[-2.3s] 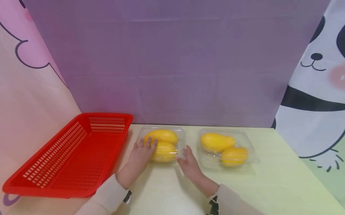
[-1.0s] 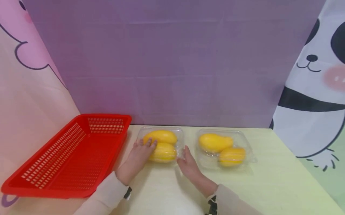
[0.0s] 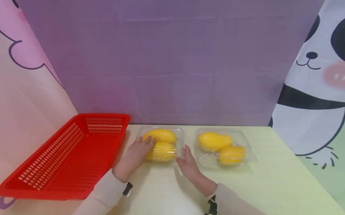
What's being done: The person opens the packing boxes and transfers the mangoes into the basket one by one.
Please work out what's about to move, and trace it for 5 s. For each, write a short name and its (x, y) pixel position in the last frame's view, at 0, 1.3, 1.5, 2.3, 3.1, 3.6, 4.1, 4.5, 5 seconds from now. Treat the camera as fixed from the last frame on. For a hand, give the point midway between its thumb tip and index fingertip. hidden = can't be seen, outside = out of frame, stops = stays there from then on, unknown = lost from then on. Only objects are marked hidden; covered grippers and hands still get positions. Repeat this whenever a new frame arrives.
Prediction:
left hand: (151, 144) (175, 149) (176, 148) (175, 148) (175, 144) (176, 145) (176, 144) (176, 143) (176, 141)

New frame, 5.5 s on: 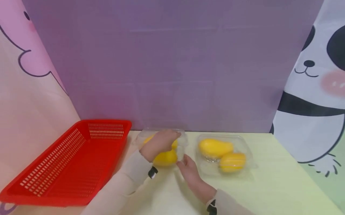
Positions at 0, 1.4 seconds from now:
left hand: (177, 140) (167, 116)

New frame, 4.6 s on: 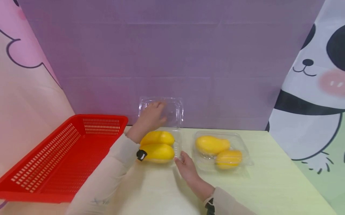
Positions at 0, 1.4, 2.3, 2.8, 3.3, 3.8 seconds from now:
left hand: (167, 111) (169, 146) (167, 152) (166, 152) (166, 151) (166, 149)

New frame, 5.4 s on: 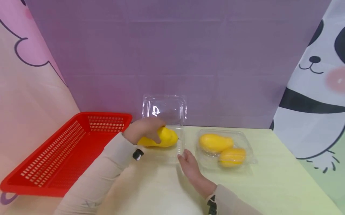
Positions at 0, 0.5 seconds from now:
left hand: (164, 136) (157, 132)

